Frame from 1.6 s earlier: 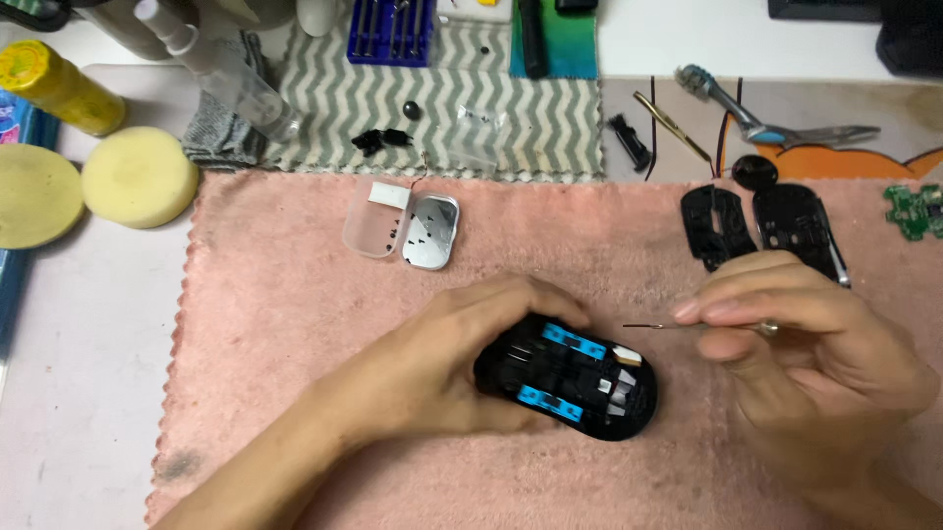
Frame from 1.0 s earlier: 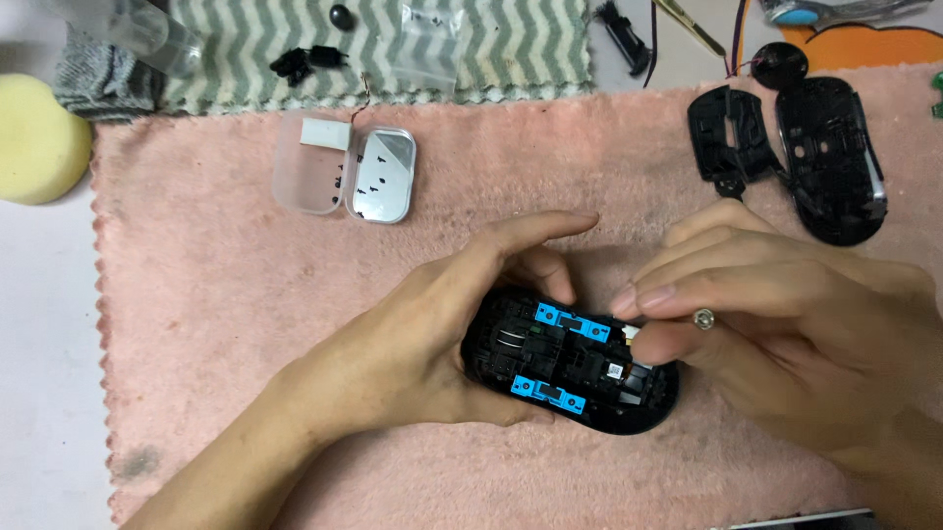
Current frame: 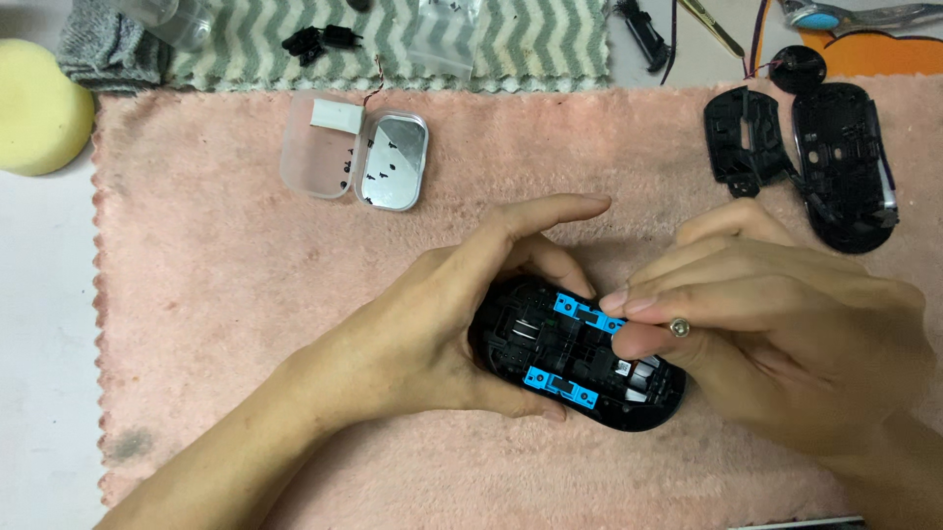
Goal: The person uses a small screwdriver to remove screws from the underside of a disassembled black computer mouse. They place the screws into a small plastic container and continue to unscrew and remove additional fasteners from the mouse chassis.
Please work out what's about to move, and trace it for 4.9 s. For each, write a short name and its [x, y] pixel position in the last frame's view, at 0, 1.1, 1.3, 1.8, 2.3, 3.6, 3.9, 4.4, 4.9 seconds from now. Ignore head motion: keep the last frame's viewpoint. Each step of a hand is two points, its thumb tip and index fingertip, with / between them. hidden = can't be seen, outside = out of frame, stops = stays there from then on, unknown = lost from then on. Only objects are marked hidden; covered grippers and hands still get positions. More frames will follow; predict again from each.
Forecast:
small silver precision screwdriver: [659, 322] [637, 297] [636, 283] [626, 287] [628, 279] [699, 248] [694, 248] [706, 236] [691, 229]
left hand: [570, 428]/[594, 210] [564, 427]/[588, 211] [560, 421]/[582, 209] [564, 428]/[585, 213] [562, 427]/[583, 211] [576, 383]/[591, 297] [575, 339]/[582, 306] [510, 275]/[519, 266] [364, 162]/[349, 171]
right hand: [613, 349]/[644, 311] [644, 303]/[594, 274] [638, 289]/[611, 259] [619, 278]/[632, 253] [641, 281]/[636, 231] [713, 237]/[770, 191] [704, 235]/[761, 197] [725, 227]/[782, 188] [705, 222]/[761, 186]

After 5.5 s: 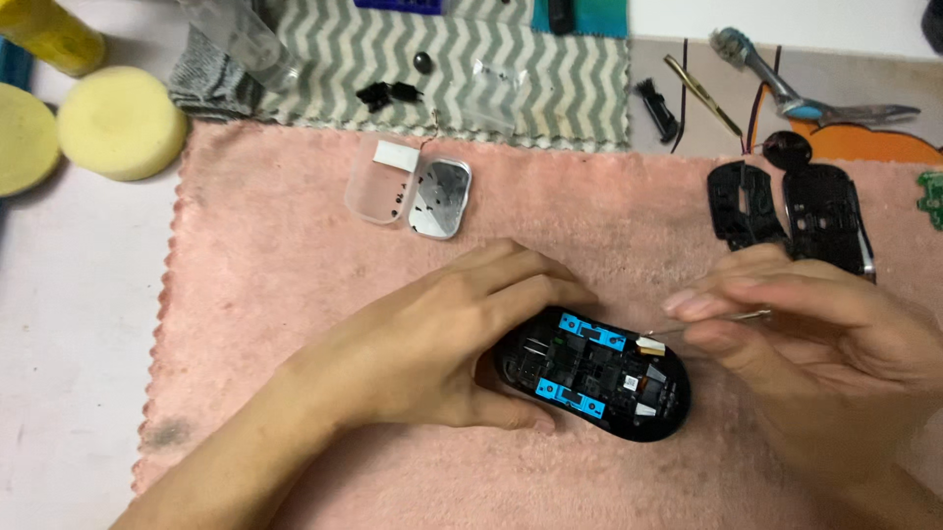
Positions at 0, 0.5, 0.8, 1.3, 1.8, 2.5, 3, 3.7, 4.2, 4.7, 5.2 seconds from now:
black mouse chassis with blue boards: [592, 374] [584, 313] [582, 308] [584, 309] [579, 306] stops
small silver precision screwdriver: [710, 322] [659, 347] [648, 351] [644, 362] [619, 361] [623, 364] [625, 359] [634, 354] [630, 356] [623, 357] [619, 351]
left hand: [559, 442]/[595, 315] [572, 366]/[578, 262] [571, 361]/[571, 262] [574, 370]/[573, 265] [572, 370]/[566, 265] [571, 376]/[567, 270] [569, 369]/[567, 267] [570, 377]/[567, 268] stops
right hand: [685, 336]/[735, 295] [635, 356]/[662, 334] [627, 361]/[647, 337] [620, 377]/[632, 343] [621, 391]/[635, 369] [662, 379]/[637, 346] [645, 372]/[601, 338] [615, 382]/[624, 348] [634, 364]/[630, 346] [629, 360]/[610, 347] [605, 370]/[626, 337]

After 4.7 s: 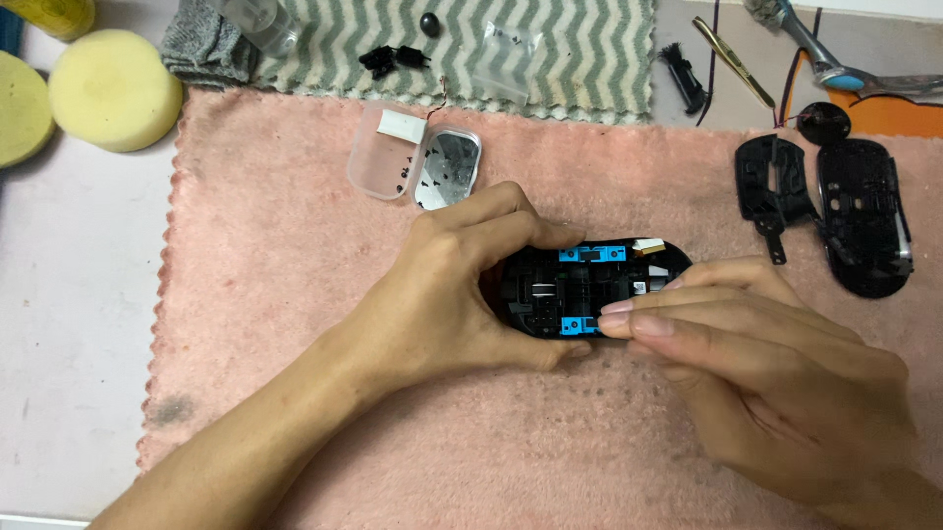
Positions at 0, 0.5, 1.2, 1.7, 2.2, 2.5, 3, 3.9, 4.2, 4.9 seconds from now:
black mouse chassis with blue boards: [589, 289] [590, 290] [590, 292] [588, 294] [608, 306] [609, 305] [604, 295] stops
small silver precision screwdriver: [641, 342] [636, 334] [648, 330] [681, 312] [714, 280] [704, 282] [718, 268] stops
left hand: [582, 360]/[579, 249] [583, 361]/[578, 248] [582, 363]/[576, 250] [576, 363]/[581, 252] [612, 340]/[613, 294] [597, 317]/[595, 300] [415, 177]/[413, 162] [401, 167]/[404, 173] [427, 191]/[435, 179] [432, 186]/[423, 195]
right hand: [647, 345]/[628, 331] [621, 355]/[645, 320] [647, 346]/[681, 291] [671, 329]/[720, 246] [701, 285]/[764, 248] [712, 278]/[788, 253] [730, 259]/[812, 240] [724, 258]/[794, 241] [725, 262]/[798, 246] [718, 266]/[802, 241]

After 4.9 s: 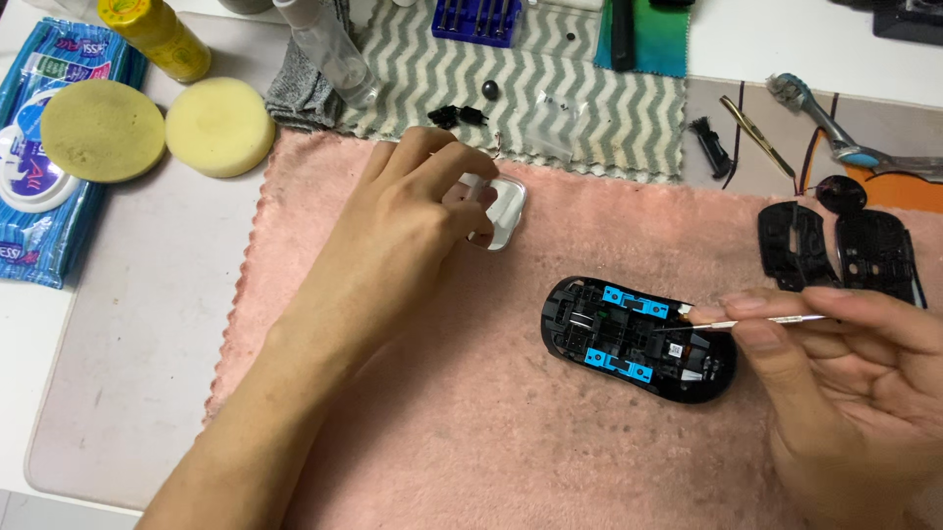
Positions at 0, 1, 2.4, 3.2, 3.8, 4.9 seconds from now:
black mouse chassis with blue boards: [638, 339] [621, 337] [619, 333] stops
small silver precision screwdriver: [741, 322] [790, 320] [747, 305] [741, 316] [742, 297] [771, 289]
left hand: [491, 229]/[482, 236] [614, 399]/[626, 293] [624, 398]/[625, 298] [621, 401]/[623, 300] [623, 400]/[620, 299] [625, 394]/[622, 297]
right hand: [748, 319]/[827, 302] [791, 320]/[829, 321] [721, 306]/[773, 300] [704, 309]/[757, 319] [732, 300]/[746, 265] [762, 292]/[786, 237]

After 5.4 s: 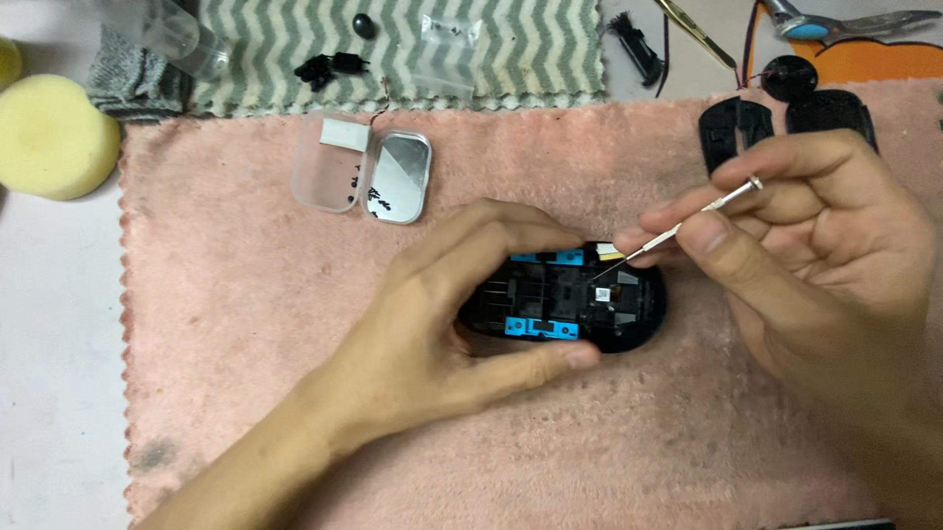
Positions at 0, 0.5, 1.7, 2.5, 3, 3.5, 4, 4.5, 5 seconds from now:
black mouse chassis with blue boards: [564, 297] [565, 307] [557, 299] [520, 268] stops
small silver precision screwdriver: [676, 231] [662, 243] [702, 235] [648, 244] [651, 232] [654, 237] [650, 238] [638, 229] [645, 235]
left hand: [594, 372]/[583, 257] [565, 308]/[569, 291] [534, 355]/[550, 229] [513, 337]/[516, 221] [518, 337]/[514, 218] [520, 345]/[509, 228] [524, 345]/[498, 238] stops
right hand: [684, 232]/[724, 185] [676, 244]/[711, 207] [697, 242]/[734, 201] [628, 258]/[668, 228] [633, 243]/[683, 210] [619, 253]/[671, 236] [620, 253]/[663, 232] [638, 237]/[635, 194] [615, 250]/[662, 177]

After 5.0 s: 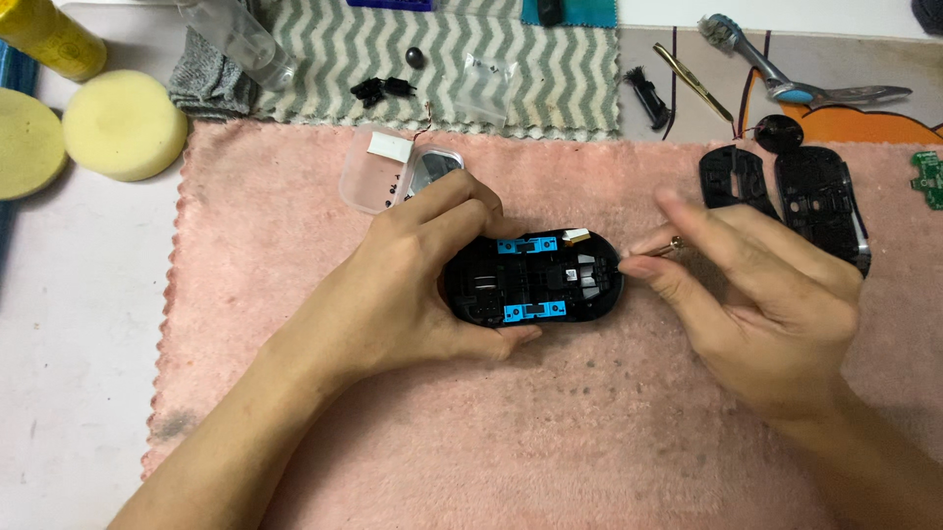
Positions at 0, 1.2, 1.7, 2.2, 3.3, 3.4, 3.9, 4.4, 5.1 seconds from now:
small silver precision screwdriver: [650, 255] [666, 258] [668, 261] [684, 246] [653, 289] [651, 290] [644, 288] stops
left hand: [534, 343]/[522, 246] [563, 324]/[563, 267] [529, 276]/[520, 264] [372, 232]/[398, 216] [535, 339]/[544, 249] [534, 337]/[545, 251] [534, 336]/[546, 252] [541, 336]/[548, 247] [543, 343]/[550, 254]
right hand: [622, 268]/[667, 204] [680, 267]/[707, 245] [682, 264]/[710, 247] [702, 247]/[741, 226] [623, 301]/[647, 279] [621, 300]/[645, 282] [627, 304]/[637, 265] [625, 300]/[641, 283] [612, 298]/[641, 272]

